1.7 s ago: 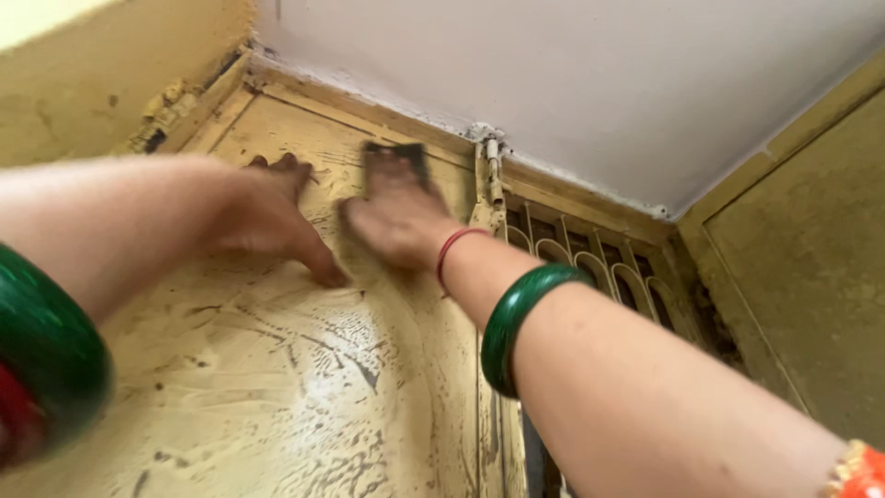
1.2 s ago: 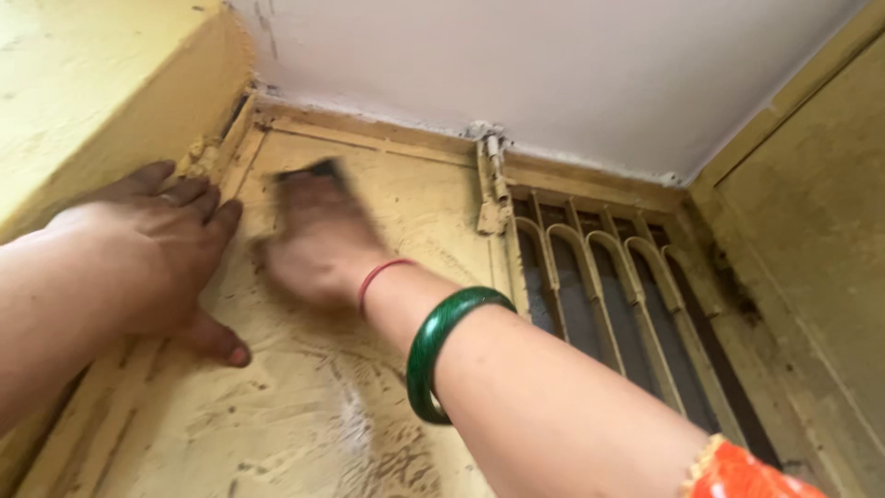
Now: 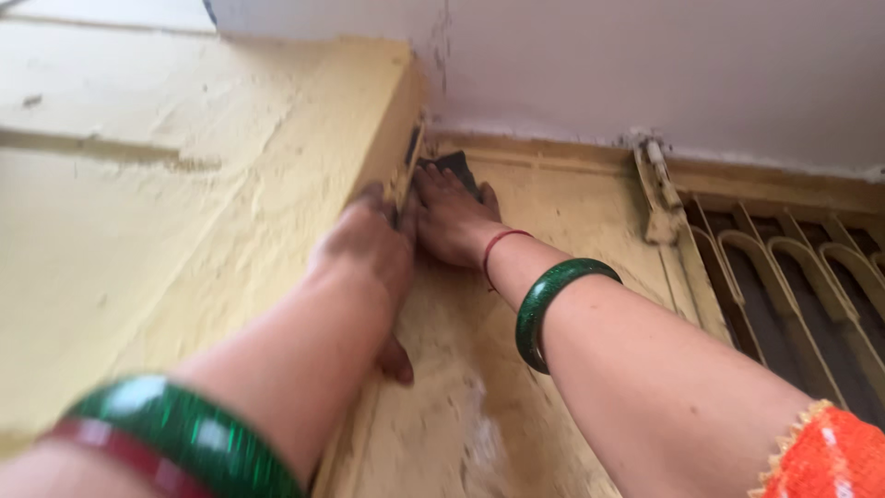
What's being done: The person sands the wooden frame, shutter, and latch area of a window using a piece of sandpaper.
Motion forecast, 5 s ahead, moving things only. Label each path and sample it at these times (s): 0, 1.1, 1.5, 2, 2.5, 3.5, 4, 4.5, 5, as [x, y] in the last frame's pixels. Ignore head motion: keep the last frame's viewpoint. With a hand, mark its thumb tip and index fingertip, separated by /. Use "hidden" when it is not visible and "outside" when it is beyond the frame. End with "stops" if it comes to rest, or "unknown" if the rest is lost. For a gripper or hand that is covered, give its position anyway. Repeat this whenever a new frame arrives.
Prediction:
dark green sanding pad: [451, 174] [439, 299] [483, 488] [619, 391] [552, 335] [648, 362] [655, 323] [647, 281] [657, 332]
left hand: [394, 403]/[402, 212] outside/[377, 323] outside/[370, 358] [665, 402]/[603, 361] [554, 341]/[525, 345] [675, 442]/[671, 361] [687, 383]/[682, 316] [676, 318]/[679, 268] [670, 404]/[692, 322]
right hand: [404, 201]/[410, 161] [395, 389]/[392, 308] outside [635, 359]/[607, 332] [729, 394]/[745, 291] [738, 353]/[735, 310] [754, 343]/[731, 299] stops

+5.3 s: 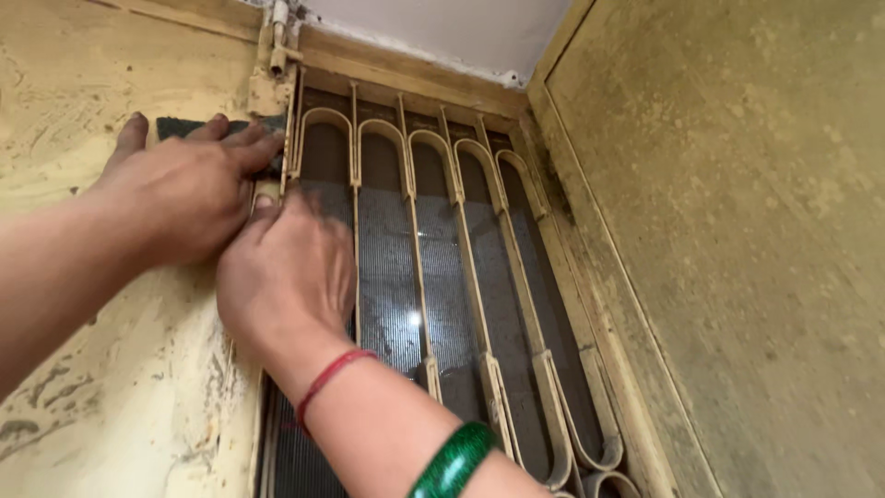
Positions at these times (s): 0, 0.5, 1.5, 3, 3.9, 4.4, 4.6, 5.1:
dark green sanding pad: [221, 137] [212, 185] [222, 127] [212, 186] [157, 327] [141, 327] [123, 369] [131, 322]
left hand: [276, 189]/[285, 128] [211, 239]/[258, 182] [261, 175]/[282, 126] [232, 251]/[255, 162] [163, 399]/[215, 371] [162, 398]/[210, 347] [131, 443]/[183, 380] [159, 376]/[205, 328]
right hand: [272, 189]/[291, 167] [283, 160]/[290, 137] [273, 170]/[281, 142] [285, 176]/[289, 144] [267, 234]/[287, 184] [245, 264]/[264, 215] [234, 295]/[257, 253] [233, 288]/[251, 243]

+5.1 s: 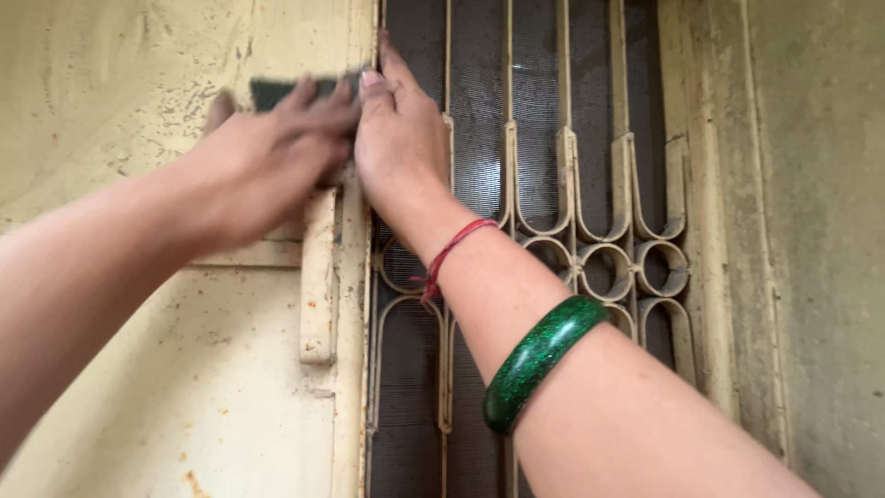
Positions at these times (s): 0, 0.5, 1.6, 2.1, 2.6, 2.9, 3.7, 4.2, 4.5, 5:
dark green sanding pad: [307, 100] [325, 81] [319, 114] [326, 11] [307, 142] outside outside outside outside outside
left hand: [334, 140]/[353, 116] [362, 120]/[368, 78] [334, 108]/[343, 104] [367, 5]/outside [320, 178]/[340, 147] outside outside [328, 8]/outside outside outside
right hand: [375, 77]/[382, 41] [385, 81]/[395, 50] [390, 103]/[389, 75] [392, 99]/[390, 70] [376, 100]/[376, 69] [382, 105]/[384, 87] outside outside outside outside

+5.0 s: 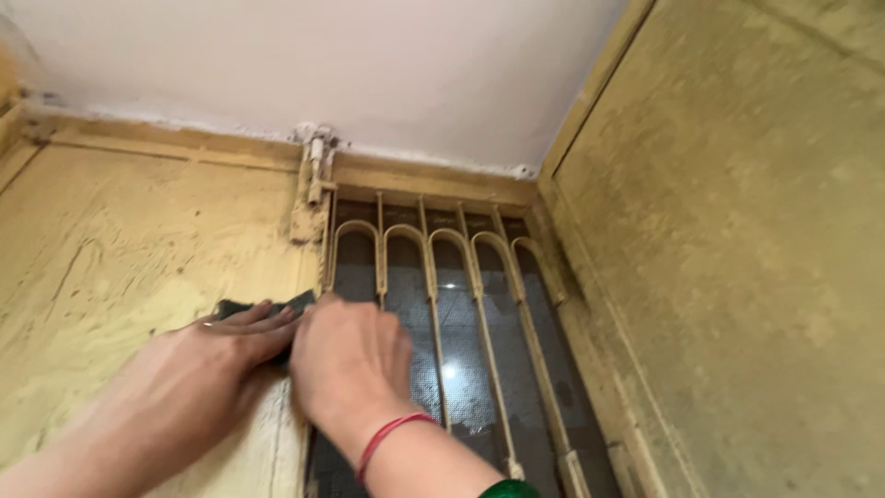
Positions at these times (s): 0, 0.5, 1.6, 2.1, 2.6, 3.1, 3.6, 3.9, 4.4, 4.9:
dark green sanding pad: [265, 315] [209, 268] [249, 282] [238, 290] [251, 286] [206, 193] [257, 142] [290, 151] [288, 169] [287, 155]
left hand: [260, 360]/[288, 323] [231, 303]/[233, 259] [238, 316]/[267, 264] [248, 318]/[273, 272] [249, 315]/[267, 272] [201, 221]/[207, 176] [342, 319]/[324, 333] [281, 171]/[281, 165] [276, 196]/[288, 182] [280, 179]/[289, 147]
right hand: [310, 313]/[324, 330] [329, 357]/[353, 276] [309, 350]/[353, 266] [304, 362]/[343, 274] [317, 321]/[339, 288] [316, 269]/[342, 218] [328, 281]/[349, 222] [322, 291]/[351, 226] [307, 294]/[346, 220] [303, 296]/[337, 221]

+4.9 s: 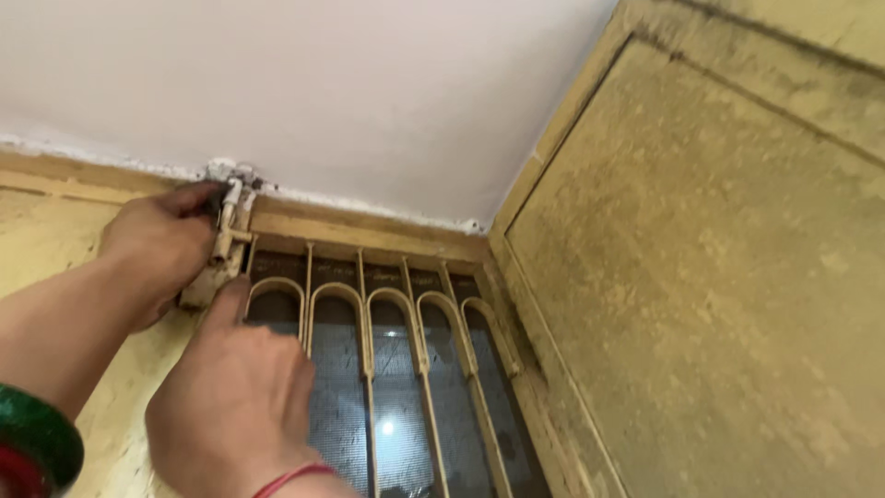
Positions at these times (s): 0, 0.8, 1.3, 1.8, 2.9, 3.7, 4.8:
dark green sanding pad: [212, 201] [220, 216] [228, 245] [218, 293] [290, 224] [255, 210] [299, 237]
left hand: [199, 229]/[216, 191] [201, 243]/[220, 232] [219, 279]/[221, 263] [189, 342]/[200, 319] [264, 250]/[271, 219] [305, 259]/[262, 194] [234, 260]/[235, 259]
right hand: [202, 386]/[262, 284] [216, 403]/[268, 285] [212, 375]/[265, 299] [225, 368]/[279, 283] [211, 388]/[259, 317] [211, 389]/[255, 329] [256, 379]/[297, 299]

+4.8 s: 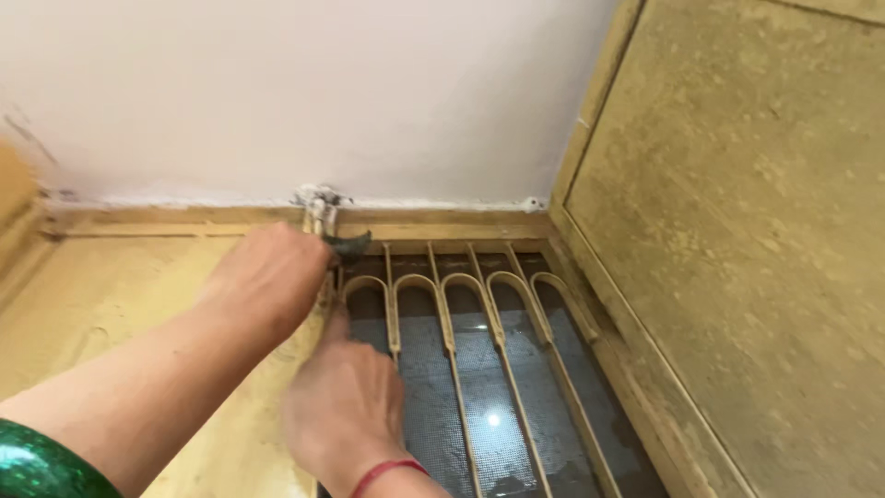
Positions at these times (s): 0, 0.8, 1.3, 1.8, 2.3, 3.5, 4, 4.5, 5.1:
dark green sanding pad: [343, 246] [217, 435] [132, 472] [104, 484] outside outside outside outside outside
left hand: [293, 273]/[293, 273] [190, 423]/[219, 392] [92, 393]/[159, 346] [47, 453]/[128, 397] outside outside outside outside outside
right hand: [321, 369]/[347, 300] [245, 437]/[250, 369] [178, 488]/[167, 453] outside/[140, 425] outside outside outside outside outside

